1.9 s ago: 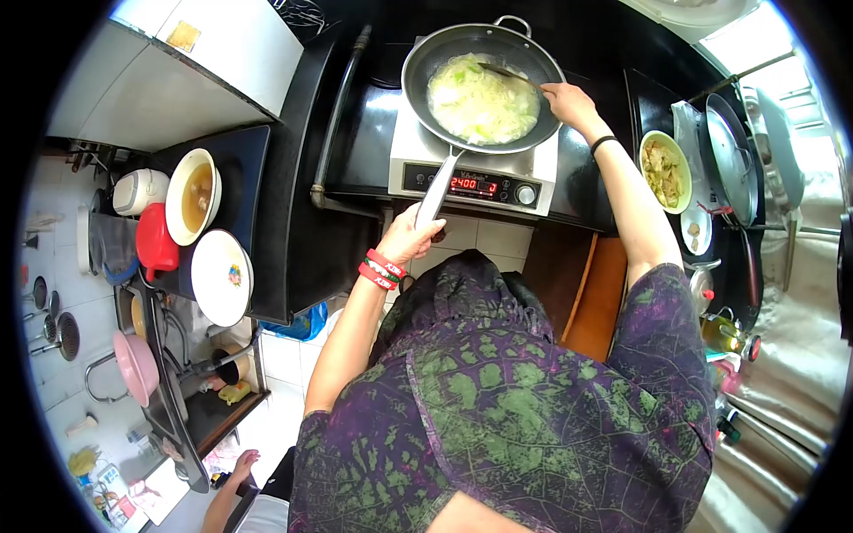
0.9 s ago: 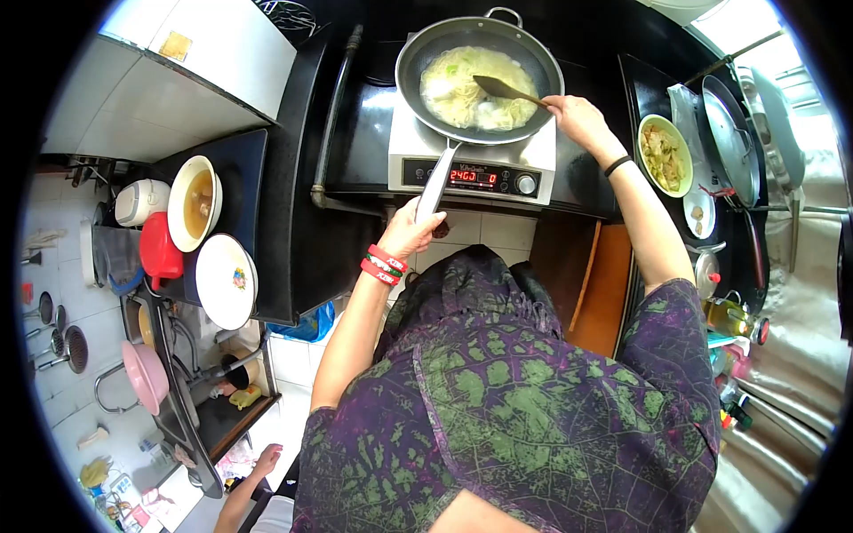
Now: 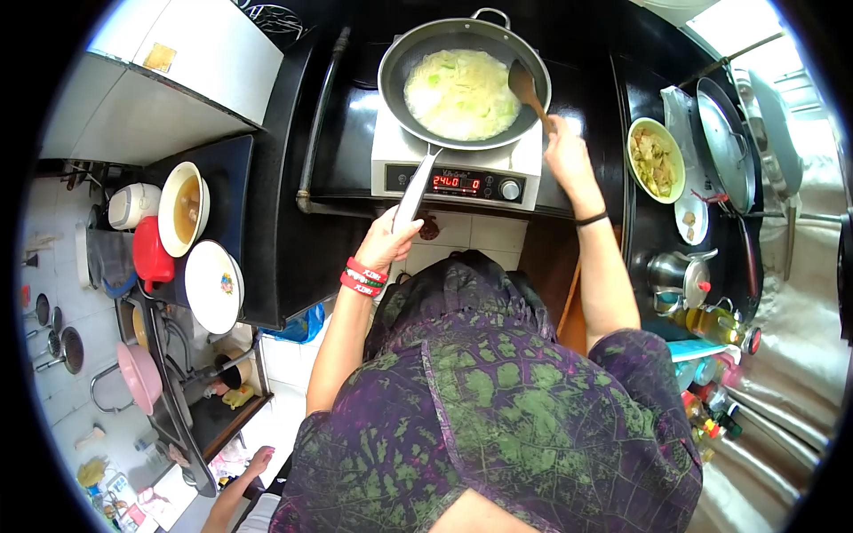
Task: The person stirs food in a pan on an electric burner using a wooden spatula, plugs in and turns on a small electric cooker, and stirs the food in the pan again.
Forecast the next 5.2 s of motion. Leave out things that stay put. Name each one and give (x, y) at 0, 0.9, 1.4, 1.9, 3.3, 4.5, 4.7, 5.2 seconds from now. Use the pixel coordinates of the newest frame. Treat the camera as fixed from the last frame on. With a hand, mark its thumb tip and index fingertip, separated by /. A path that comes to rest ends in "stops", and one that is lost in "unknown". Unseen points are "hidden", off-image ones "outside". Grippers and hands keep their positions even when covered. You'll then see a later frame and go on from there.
wooden spatula: (532, 99) (510, 109) (499, 117) (499, 109) (485, 108) (445, 93) (463, 80) (468, 76)
right hand: (553, 134)/(552, 120) (525, 135)/(524, 125) (516, 147)/(518, 142) (519, 145)/(517, 136) (514, 141)/(509, 135) (472, 107)/(467, 104) (489, 97)/(487, 93) (497, 91)/(492, 89)

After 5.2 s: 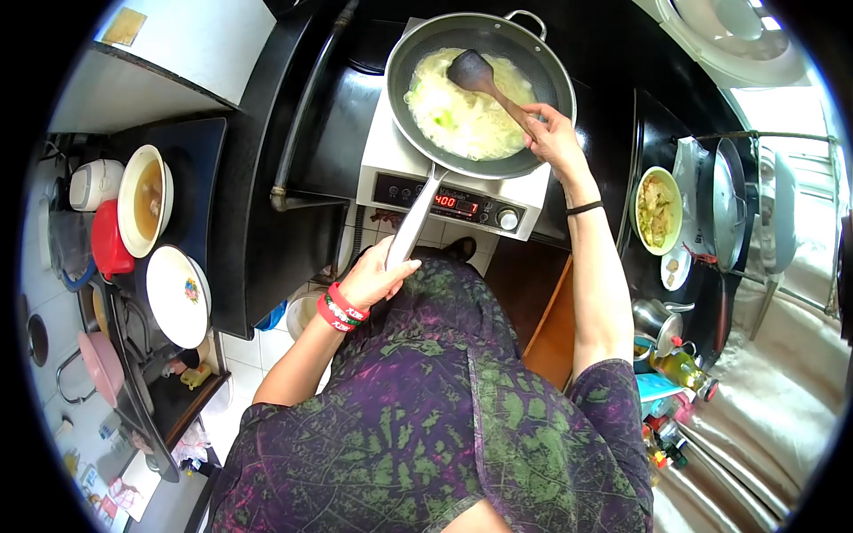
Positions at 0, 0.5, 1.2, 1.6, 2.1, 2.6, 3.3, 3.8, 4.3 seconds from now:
wooden spatula: (496, 93) (483, 92) (519, 107) (526, 177) (495, 86) (510, 79) (501, 106) (561, 154) (526, 138)
left hand: (419, 265)/(414, 251) (419, 265)/(413, 253) (420, 269)/(415, 250) (420, 254)/(418, 230) (415, 257)/(411, 265) (374, 243)/(374, 271) (382, 263)/(380, 234) (383, 262)/(388, 240) (390, 263)/(394, 240)
right hand: (526, 120)/(519, 115) (510, 117)/(506, 109) (555, 143)/(548, 129) (572, 210)/(567, 194) (530, 105)/(525, 101) (542, 105)/(535, 99) (533, 145)/(528, 136) (590, 194)/(586, 180) (550, 177)/(541, 167)

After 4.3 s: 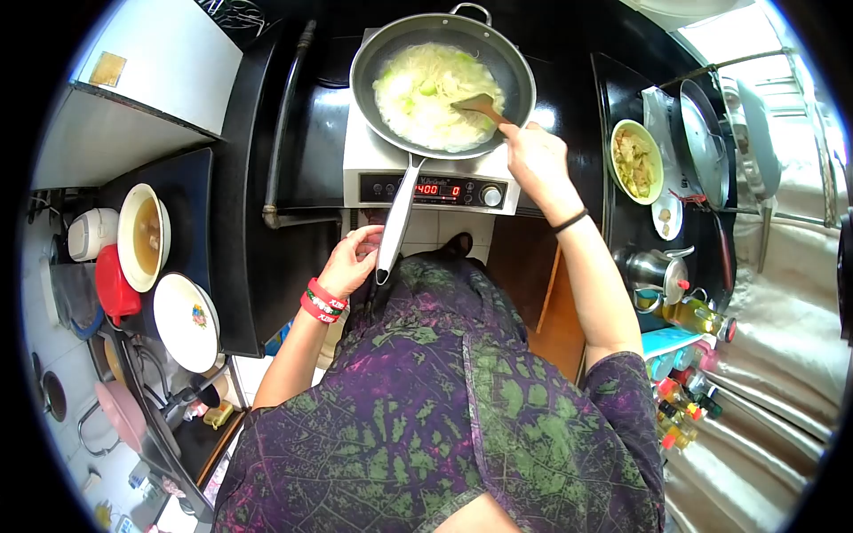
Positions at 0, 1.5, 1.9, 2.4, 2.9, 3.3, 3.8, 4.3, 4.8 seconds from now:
wooden spatula: (489, 112) (504, 106) (492, 104) (477, 97) (488, 89) (478, 99) (439, 105) (420, 119) (409, 115)
white enamel bowl with flower print: (187, 322) (187, 322) (187, 322) (187, 322) (195, 277) (235, 164) (293, 127) (312, 129) (316, 128)
white egg: hidden hidden hidden hidden hidden (388, 92) (388, 92) (370, 103) (358, 95)
left hand: (383, 251)/(383, 229) (385, 242)/(387, 224) (369, 243)/(365, 226) (195, 323)/(224, 297) (233, 290)/(233, 274) (252, 206)/(248, 199) (291, 171)/(295, 160) (312, 170)/(321, 161) (319, 166)/(324, 155)
right hand: (516, 139)/(507, 133) (514, 229)/(519, 220) (546, 141)/(549, 128) (545, 120)/(533, 104) (526, 129)/(523, 129) (505, 143)/(501, 140) (465, 136)/(463, 131) (450, 151)/(444, 143) (441, 155)/(434, 142)

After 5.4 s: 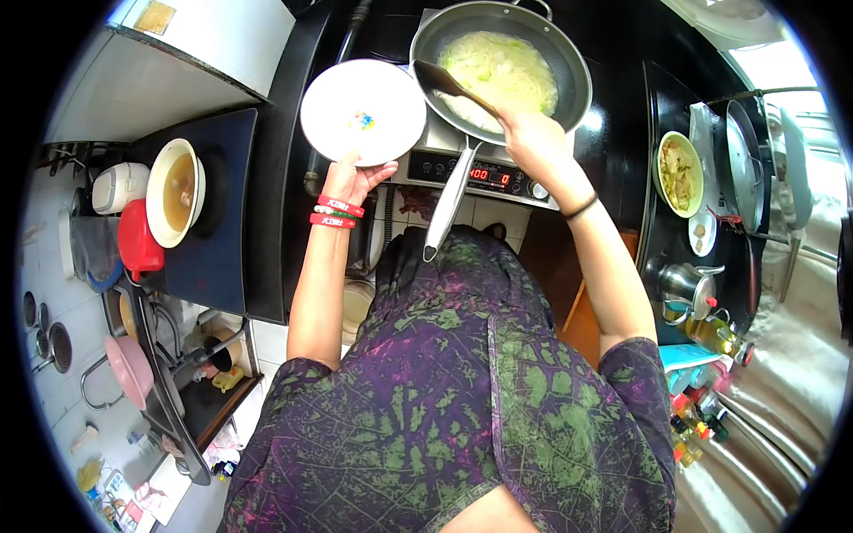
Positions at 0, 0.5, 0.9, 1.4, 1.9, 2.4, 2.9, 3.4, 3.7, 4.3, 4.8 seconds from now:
wooden spatula: (461, 92) (509, 61) (531, 101) (554, 90) (548, 104) (554, 105) (569, 68) (497, 74) (561, 100) (473, 79) (549, 48)
white enamel bowl with flower print: (363, 113) (358, 125) (313, 164) (249, 233) (317, 168) (359, 106) (360, 95) stops
left hand: (362, 151)/(369, 139) (357, 161)/(368, 150) (322, 203)/(333, 185) (277, 254)/(279, 235) (325, 204)/(340, 194) (359, 138)/(367, 132) (356, 117)/(367, 130) (408, 145)/(423, 168) (474, 181)/(476, 191) stops
right hand: (504, 121)/(499, 113) (547, 95)/(542, 90) (580, 126)/(562, 112) (603, 128)/(594, 110) (590, 137)/(585, 121) (601, 145)/(596, 129) (589, 90)/(585, 86) (539, 100)/(535, 99) (606, 125)/(598, 119) (506, 98)/(503, 95) (573, 68)/(571, 67)

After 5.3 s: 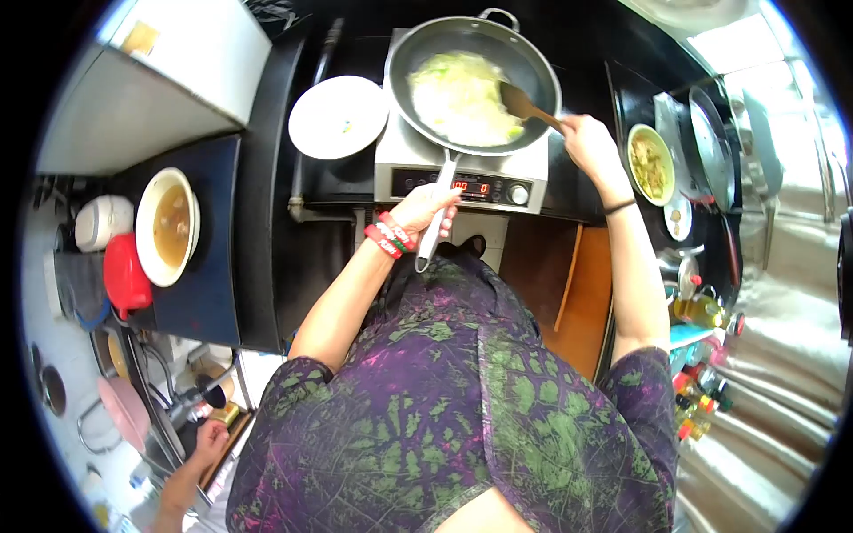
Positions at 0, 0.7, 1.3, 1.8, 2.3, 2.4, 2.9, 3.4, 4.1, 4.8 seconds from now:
wooden spatula: (532, 109) (508, 130) (515, 138) stops
left hand: (460, 191)/(458, 202) (452, 210)/(445, 205) (447, 229)/(427, 217) (429, 249)/(414, 225) (427, 251)/(412, 223) (427, 252)/(412, 224) (428, 256)/(414, 230) (246, 211)/(203, 236) (233, 228)/(200, 235) (305, 272)/(285, 253)
right hand: (563, 123)/(560, 124) (519, 185)/(535, 152) (513, 331)/(520, 313) (505, 350)/(509, 333) (508, 348)/(512, 333) (507, 349)/(512, 335) (503, 345)/(507, 332) (505, 347)/(508, 335) (500, 348)/(502, 333) (493, 348)/(492, 336)

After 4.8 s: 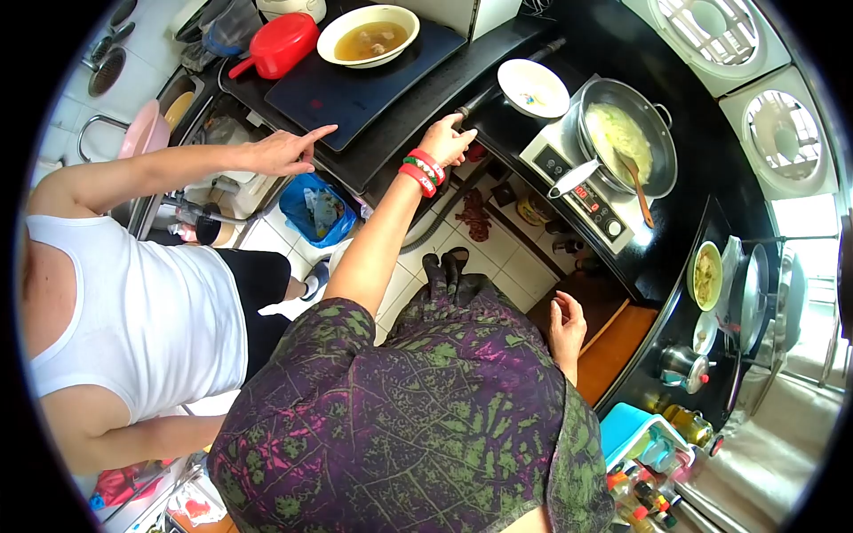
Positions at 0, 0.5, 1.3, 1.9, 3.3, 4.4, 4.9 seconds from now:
left hand: (477, 133)/(461, 118) (321, 127)/(305, 111) (293, 138)/(298, 108) (371, 119)/(354, 112) unknown
right hand: (555, 304)/(559, 295) (556, 308)/(561, 299) (554, 308)/(559, 298) (555, 304)/(561, 294) (552, 283)/(560, 273) (556, 268)/(561, 258) (556, 262)/(561, 252)

